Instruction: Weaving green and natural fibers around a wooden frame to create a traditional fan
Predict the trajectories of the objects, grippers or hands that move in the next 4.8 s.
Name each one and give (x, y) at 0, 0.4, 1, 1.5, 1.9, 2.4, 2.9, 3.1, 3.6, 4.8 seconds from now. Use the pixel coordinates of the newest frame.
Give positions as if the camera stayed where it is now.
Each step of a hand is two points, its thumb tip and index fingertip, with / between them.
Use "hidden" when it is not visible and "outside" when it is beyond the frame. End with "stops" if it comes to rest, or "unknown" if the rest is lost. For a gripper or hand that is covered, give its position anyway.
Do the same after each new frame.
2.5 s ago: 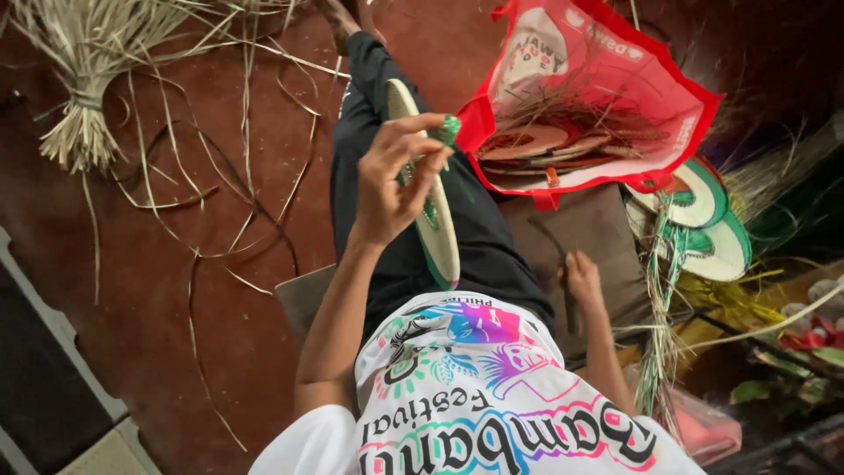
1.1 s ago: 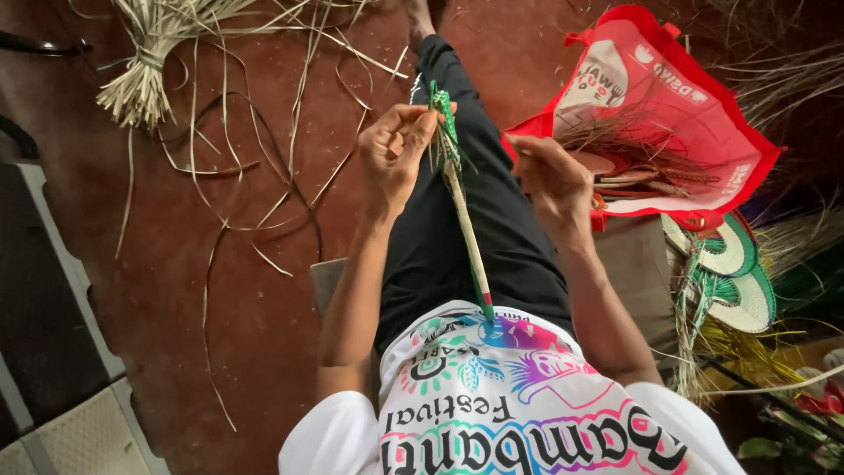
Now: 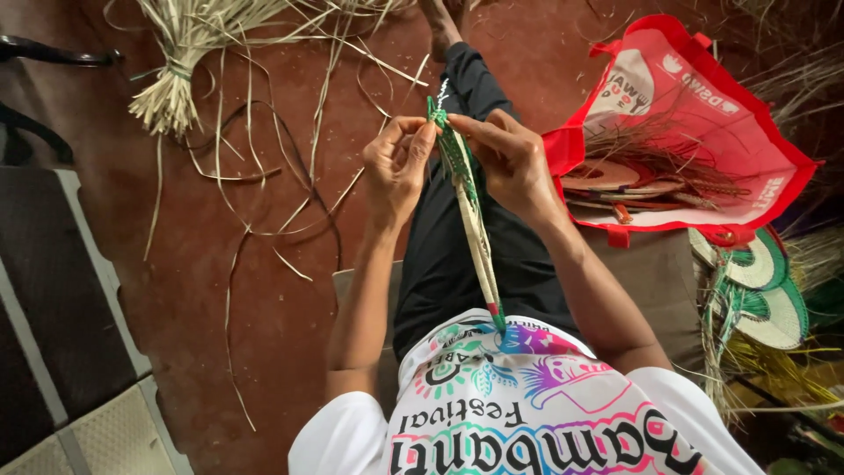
woven fan with green trim and handle: (468, 211) (466, 213) (456, 219) (468, 213) (455, 211) stops
small wooden pick: (452, 123) (448, 132) (436, 129) (427, 126) (420, 124) (407, 129) (420, 135) (418, 138) (414, 137) (415, 145)
left hand: (432, 131)/(437, 131) (422, 135)/(427, 140) (394, 146)/(405, 141) (431, 134)/(427, 133) (386, 104)/(382, 112) (360, 101)/(359, 101) (370, 98)/(365, 101) (361, 94)/(357, 98) (368, 101)/(364, 103) (396, 113)/(381, 126)
right hand: (470, 144)/(452, 120) (451, 142)/(438, 117) (418, 151)/(412, 156) (432, 137)/(428, 136) (418, 129)/(409, 114) (409, 134)/(408, 134) (420, 149)/(409, 132) (420, 149)/(407, 132) (416, 151)/(402, 131) (422, 158)/(413, 135)

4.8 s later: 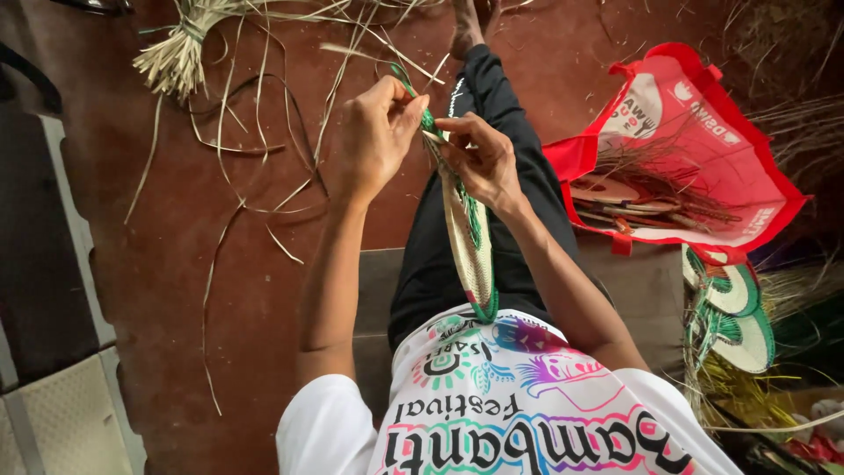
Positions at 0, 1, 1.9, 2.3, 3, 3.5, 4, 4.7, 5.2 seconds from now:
small wooden pick: (435, 139) (478, 144) (476, 122) (462, 123) hidden hidden hidden (417, 117) (425, 125)
left hand: (425, 102)/(407, 114) (457, 94)/(465, 99) (445, 109)/(450, 101) (445, 110)/(448, 101) (420, 101)/(427, 93) (412, 106)/(427, 94) (422, 131)/(418, 134) (394, 111)/(386, 104) (396, 104)/(387, 101)
right hand: (440, 153)/(436, 128) (469, 157)/(473, 156) (488, 137)/(476, 117) (470, 136)/(461, 115) (443, 116)/(430, 105) (440, 117)/(429, 113) (426, 120)/(416, 115) (425, 121)/(420, 117) (429, 131)/(420, 124)

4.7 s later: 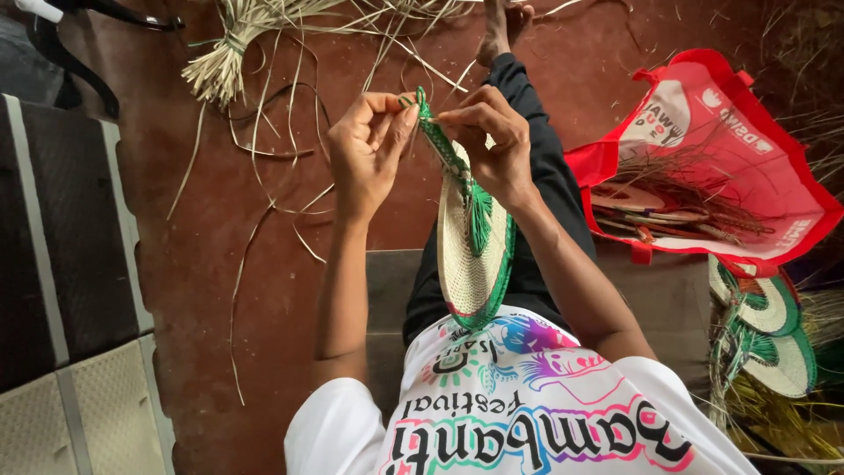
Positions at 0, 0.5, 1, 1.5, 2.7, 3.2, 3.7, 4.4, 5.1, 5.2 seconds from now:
woven fan with green trim and handle: (475, 212) (477, 211) (479, 220) (480, 213) (483, 217) (487, 217) (491, 215) (522, 226) (530, 221) (527, 220)
small wooden pick: (438, 121) (445, 129) (445, 149) (483, 146) hidden (471, 144) (474, 140) (500, 144) (503, 135) (504, 135)
left hand: (415, 115)/(409, 109) (418, 109)/(409, 107) (431, 124)/(424, 124) (436, 130)/(426, 130) (464, 138)/(461, 119) (458, 133)/(465, 122) (464, 128)/(471, 114) (489, 129)/(499, 121) (496, 132)/(487, 140) (497, 137)/(485, 141)
right hand: (445, 126)/(440, 122) (449, 136)/(440, 129) (444, 153)/(441, 126) (472, 148)/(470, 130) (471, 184)/(482, 190) (480, 162)/(470, 143) (482, 153)/(472, 141) (511, 140)/(501, 141) (511, 134)/(508, 130) (511, 135)/(505, 130)

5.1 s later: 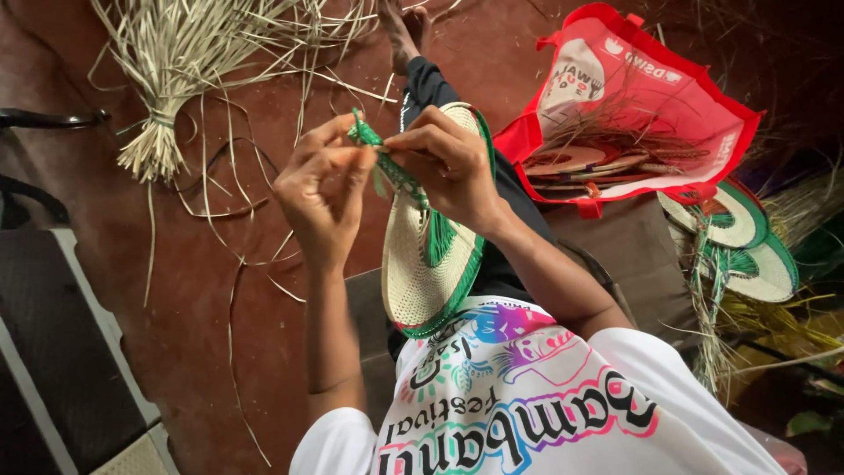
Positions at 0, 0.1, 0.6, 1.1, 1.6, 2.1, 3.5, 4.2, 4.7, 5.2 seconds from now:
woven fan with green trim and handle: (435, 222) (434, 221) (433, 221) (430, 223) (425, 225) stops
small wooden pick: (384, 149) (386, 149) (379, 148) (373, 156) (370, 158) (368, 160) (378, 145) (376, 152) (377, 158) (382, 167)
left hand: (372, 150)/(371, 158) (380, 152)/(371, 158) (375, 155)/(362, 159) (374, 159)/(361, 163) (370, 159)/(355, 162) (356, 154)/(343, 157) (391, 175)/(378, 177) (362, 150)/(347, 154) (358, 146)/(345, 153) (364, 157)/(349, 157)
right hand: (393, 146)/(386, 144) (393, 146)/(383, 144) (386, 149)/(377, 140) (374, 167)/(366, 159) (373, 171)/(366, 170) (379, 160)/(366, 154) (388, 150)/(381, 148) (387, 159)/(382, 156) (392, 164)/(387, 162) (395, 175)/(390, 171)

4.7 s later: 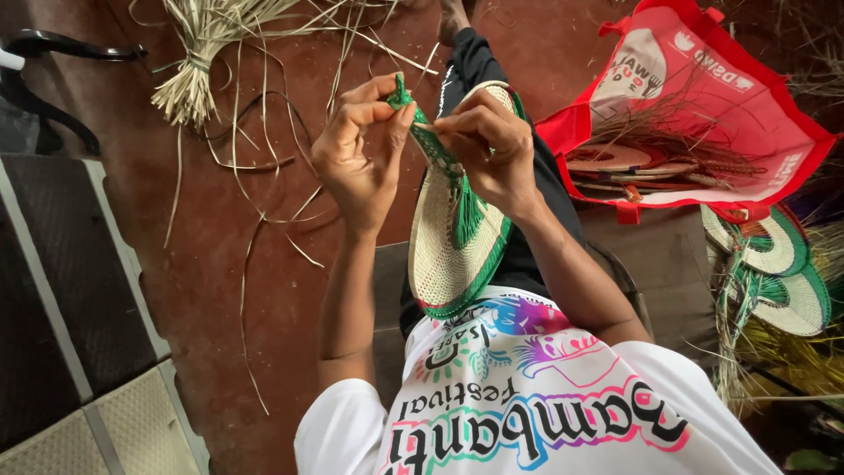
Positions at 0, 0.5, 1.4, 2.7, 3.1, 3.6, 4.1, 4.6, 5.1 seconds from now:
small wooden pick: (427, 128) (431, 139) (451, 135) (440, 163) (448, 169) (460, 160) (437, 124) (437, 132) (431, 134)
left hand: (412, 113)/(398, 118) (416, 125)/(401, 123) (443, 138)/(420, 131) (421, 125)/(395, 119) (418, 121)/(405, 107) (428, 141)/(414, 100) (407, 122)/(408, 93) (415, 126)/(410, 93) (413, 122)/(408, 101)
right hand: (441, 137)/(438, 133) (442, 149)/(439, 143) (440, 142)/(450, 136) (437, 165)/(435, 162) (431, 186)/(436, 179) (436, 168)/(441, 182) (459, 152)/(436, 122) (452, 154)/(436, 128) (446, 152)/(430, 127)

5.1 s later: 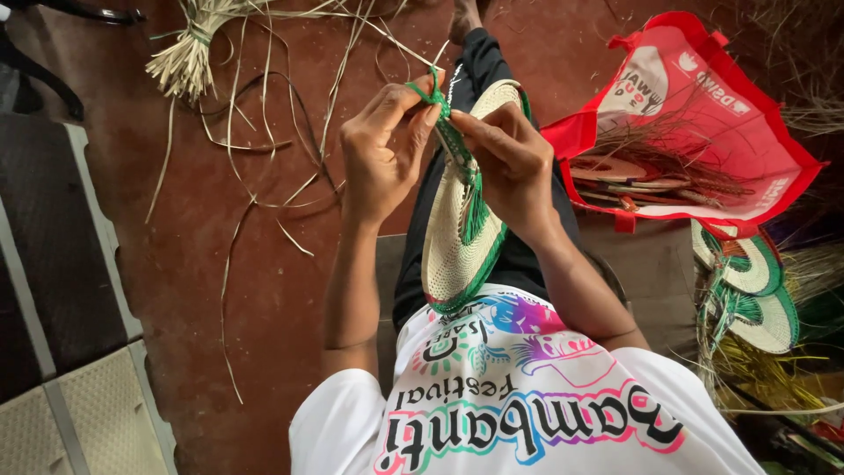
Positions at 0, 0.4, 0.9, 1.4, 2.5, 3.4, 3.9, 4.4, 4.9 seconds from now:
small wooden pick: (454, 126) (449, 127) (451, 120) (448, 122) (453, 121) (468, 137) (465, 138) (468, 151) (474, 166)
left hand: (440, 110)/(439, 88) (433, 115)/(437, 92) (419, 123)/(423, 141) (435, 122)/(438, 118) (430, 115)/(416, 113) (448, 131)/(437, 127) (454, 127)/(444, 130) (461, 124)/(435, 116) (466, 126)/(450, 101)
right hand: (465, 146)/(454, 118) (453, 136)/(450, 124) (455, 129)/(449, 113) (450, 126)/(444, 112) (461, 131)/(453, 118) (457, 147)/(469, 138) (451, 137)/(463, 136) (464, 153)/(467, 155) (468, 169)/(472, 174)

